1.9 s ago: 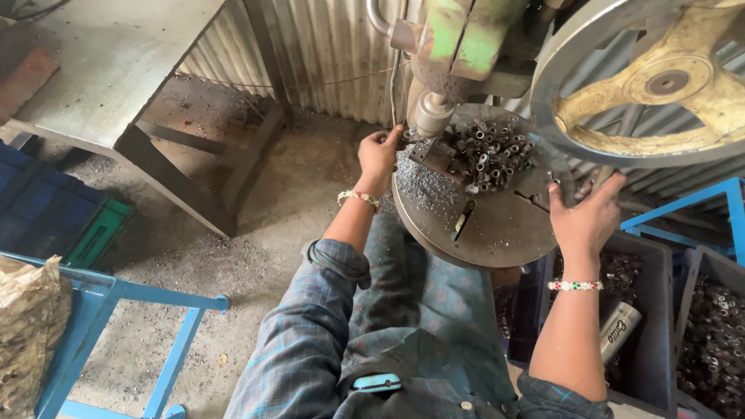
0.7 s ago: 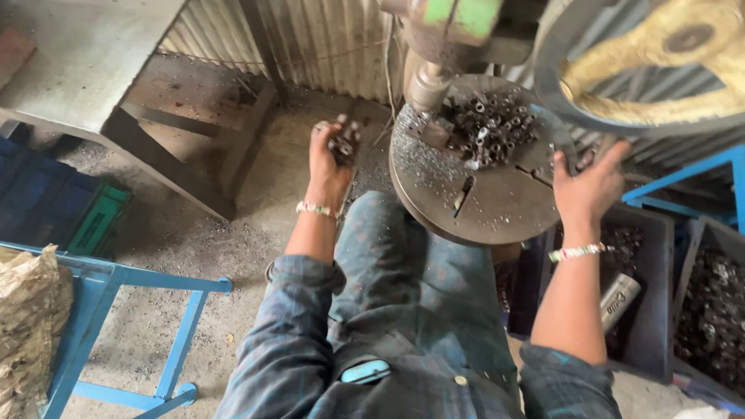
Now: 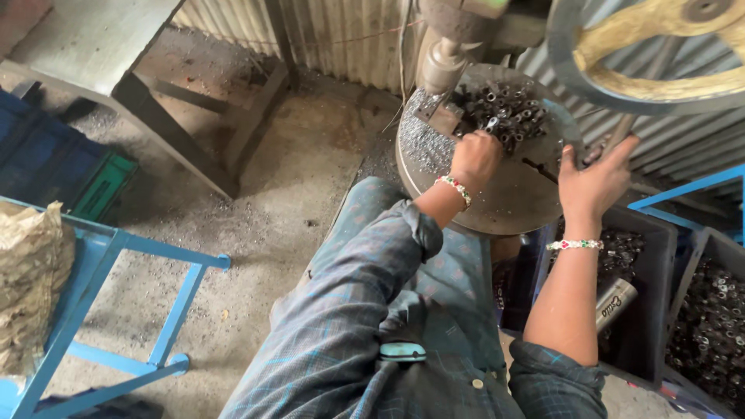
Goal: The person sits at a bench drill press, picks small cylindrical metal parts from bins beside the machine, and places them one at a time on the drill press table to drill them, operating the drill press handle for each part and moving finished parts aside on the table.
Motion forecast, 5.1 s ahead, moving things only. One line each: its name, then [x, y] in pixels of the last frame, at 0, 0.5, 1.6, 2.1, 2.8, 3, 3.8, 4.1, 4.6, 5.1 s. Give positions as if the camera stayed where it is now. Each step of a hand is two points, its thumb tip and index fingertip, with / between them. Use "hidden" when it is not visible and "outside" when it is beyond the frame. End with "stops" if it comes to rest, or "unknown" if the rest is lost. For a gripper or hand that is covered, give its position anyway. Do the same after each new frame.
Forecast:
steel drill press feed handle: [625, 123] [631, 135] [625, 139] [622, 132] [738, 189] [634, 111] [634, 102] [707, 190] [658, 94] [629, 134]
handful of small cylindrical metal parts: [487, 145] [457, 182] [396, 100] [404, 102] [405, 104] [387, 98] [406, 106] [408, 103] [373, 95] [417, 176]
left hand: [487, 144]/[481, 145] [465, 157]/[473, 158] [406, 84]/[408, 84] [418, 89]/[420, 93] [418, 90]/[421, 89] [401, 82]/[400, 91] [420, 87]/[418, 97] [425, 84]/[424, 94] [359, 72]/[370, 80] [417, 148]/[424, 152]
right hand: [565, 151]/[617, 136] [576, 155]/[628, 143] [572, 146]/[628, 134] [573, 141]/[607, 140] [586, 71]/[634, 49] [568, 137]/[623, 121] [561, 139]/[602, 116] [579, 60]/[638, 28] [578, 139]/[626, 132] [579, 147]/[642, 131]

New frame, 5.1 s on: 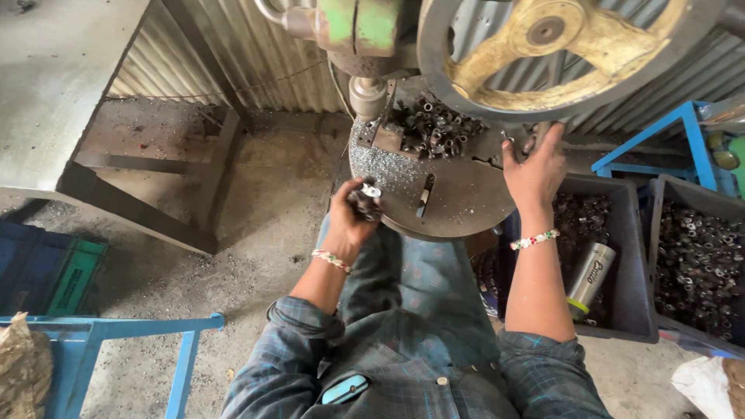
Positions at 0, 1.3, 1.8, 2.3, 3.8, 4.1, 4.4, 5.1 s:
steel drill press feed handle: [545, 126] [549, 122] [550, 125] [685, 164] [552, 135] [544, 105] [606, 171] [552, 137]
handful of small cylindrical metal parts: [365, 201] [326, 155] [336, 128] [337, 130] [334, 136] [339, 140] [341, 136] [313, 191]
left hand: [359, 174]/[367, 177] [338, 149]/[332, 146] [346, 125]/[338, 118] [350, 117]/[350, 116] [349, 114]/[349, 121] [352, 117]/[354, 127] [354, 115]/[357, 123] [296, 168]/[314, 168]
right hand: [506, 144]/[555, 121] [509, 142]/[544, 130] [511, 141]/[547, 129] [497, 103]/[545, 67] [504, 159]/[544, 147] [491, 131]/[525, 111] [495, 57]/[538, 22] [508, 148]/[544, 139]

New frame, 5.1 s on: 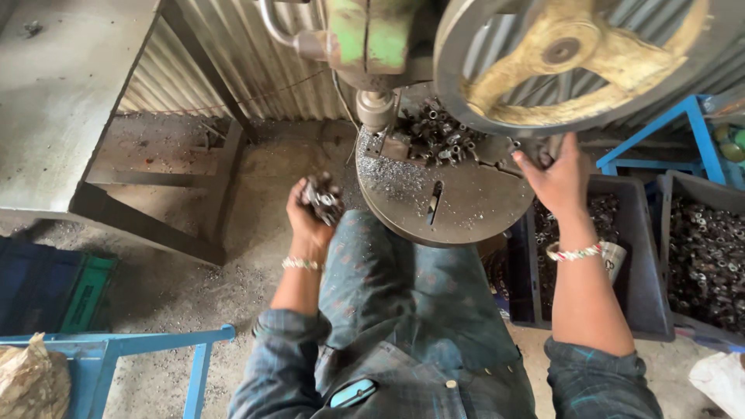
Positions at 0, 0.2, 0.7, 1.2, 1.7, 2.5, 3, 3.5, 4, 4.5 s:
steel drill press feed handle: [558, 140] [553, 136] [548, 120] [547, 121] [550, 130] [555, 121] [559, 128] [557, 132] [559, 131] [686, 175]
handful of small cylindrical metal parts: [321, 201] [385, 251] hidden hidden hidden hidden hidden hidden hidden hidden
handful of small cylindrical metal parts: hidden hidden hidden hidden hidden [438, 175] [331, 158] [338, 131] [339, 126] [343, 136]
left hand: [304, 180]/[321, 179] [375, 224]/[385, 230] [653, 249]/[647, 252] [529, 265]/[528, 253] [480, 159]/[476, 129] [456, 172]/[451, 159] [329, 139]/[329, 153] [341, 111]/[337, 131] [349, 113]/[341, 125] [350, 121]/[351, 127]
right hand: [514, 152]/[550, 142] [513, 151]/[543, 136] [510, 163]/[551, 123] [508, 155]/[540, 134] [512, 152]/[545, 132] [515, 148]/[549, 134] [517, 149]/[553, 135] [519, 149]/[561, 120] [517, 149]/[552, 131] [499, 98]/[557, 57]

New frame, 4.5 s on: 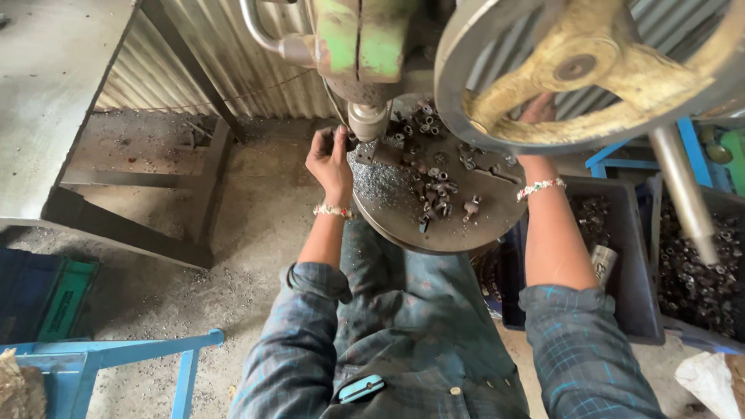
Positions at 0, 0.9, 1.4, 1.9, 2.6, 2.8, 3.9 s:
steel drill press feed handle: [678, 180] [637, 183] [550, 131] [553, 113] [653, 202] [665, 191] [566, 157]
handful of small cylindrical metal parts: [334, 140] [335, 135] [327, 140] [342, 152] [342, 146] [344, 146] [319, 147]
left hand: [342, 124]/[342, 131] [346, 125]/[350, 125] [333, 126]/[330, 141] [336, 132]/[338, 142] [346, 128]/[345, 137] [345, 126]/[345, 135] [309, 131]/[315, 146]
right hand: [492, 101]/[551, 61] [499, 82]/[536, 36] [506, 158]/[556, 125] [506, 156]/[538, 147] [489, 92]/[528, 58] [487, 90]/[540, 57] [520, 185]/[562, 171]

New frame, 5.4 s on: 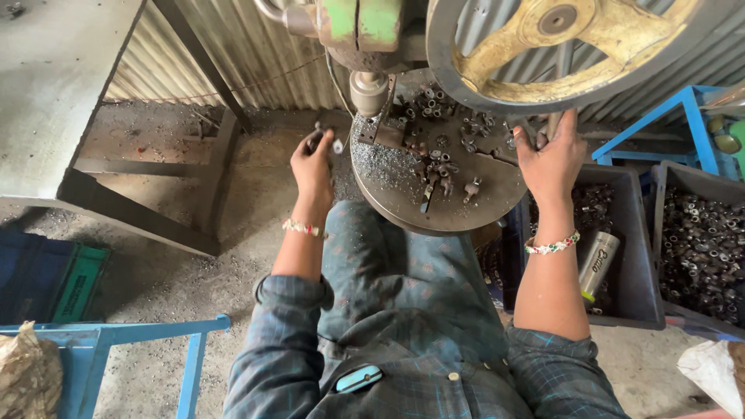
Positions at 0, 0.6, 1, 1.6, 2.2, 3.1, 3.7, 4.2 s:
steel drill press feed handle: [556, 119] [555, 115] [551, 90] [626, 167] [554, 86] [600, 160] [549, 123] [548, 114]
handful of small cylindrical metal parts: [322, 141] [338, 118] [342, 121] [339, 124] [332, 124] [344, 127] [326, 175] [397, 165]
left hand: [329, 133]/[325, 131] [350, 107]/[345, 119] [349, 110]/[350, 121] [349, 115]/[353, 119] [341, 108]/[338, 126] [353, 99]/[352, 114] [317, 152]/[321, 161] [419, 173]/[397, 164]
right hand: [514, 128]/[548, 113] [514, 129]/[548, 109] [505, 129]/[530, 110] [495, 52]/[525, 28] [507, 136]/[552, 109] [490, 24]/[526, 1] [508, 140]/[552, 120] [509, 138]/[550, 120]

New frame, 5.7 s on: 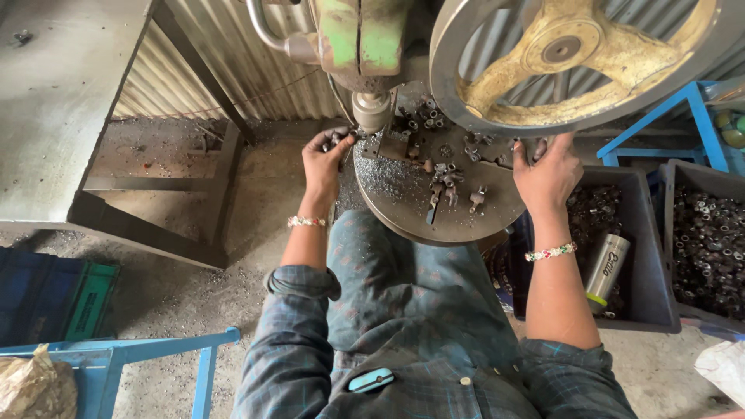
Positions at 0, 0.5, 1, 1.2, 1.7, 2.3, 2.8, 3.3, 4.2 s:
steel drill press feed handle: [559, 95] [560, 96] [560, 96] [552, 103] [613, 166] [557, 93] [548, 99] [612, 163] [554, 129]
handful of small cylindrical metal parts: [335, 141] [333, 139] [345, 143] [353, 150] [347, 147] [333, 138] [348, 147] [347, 143] [340, 131]
left hand: [352, 137]/[346, 130] [353, 140]/[347, 133] [353, 128]/[355, 125] [351, 128]/[356, 128] [352, 130]/[353, 127] [342, 119]/[341, 130] [353, 123]/[355, 124] [355, 114]/[357, 116] [348, 112]/[346, 119]
right hand: [517, 144]/[555, 122] [516, 145]/[549, 131] [519, 144]/[550, 131] [512, 142]/[530, 120] [495, 43]/[532, 9] [509, 147]/[551, 119] [499, 124]/[541, 99] [497, 41]/outside [516, 150]/[568, 125]

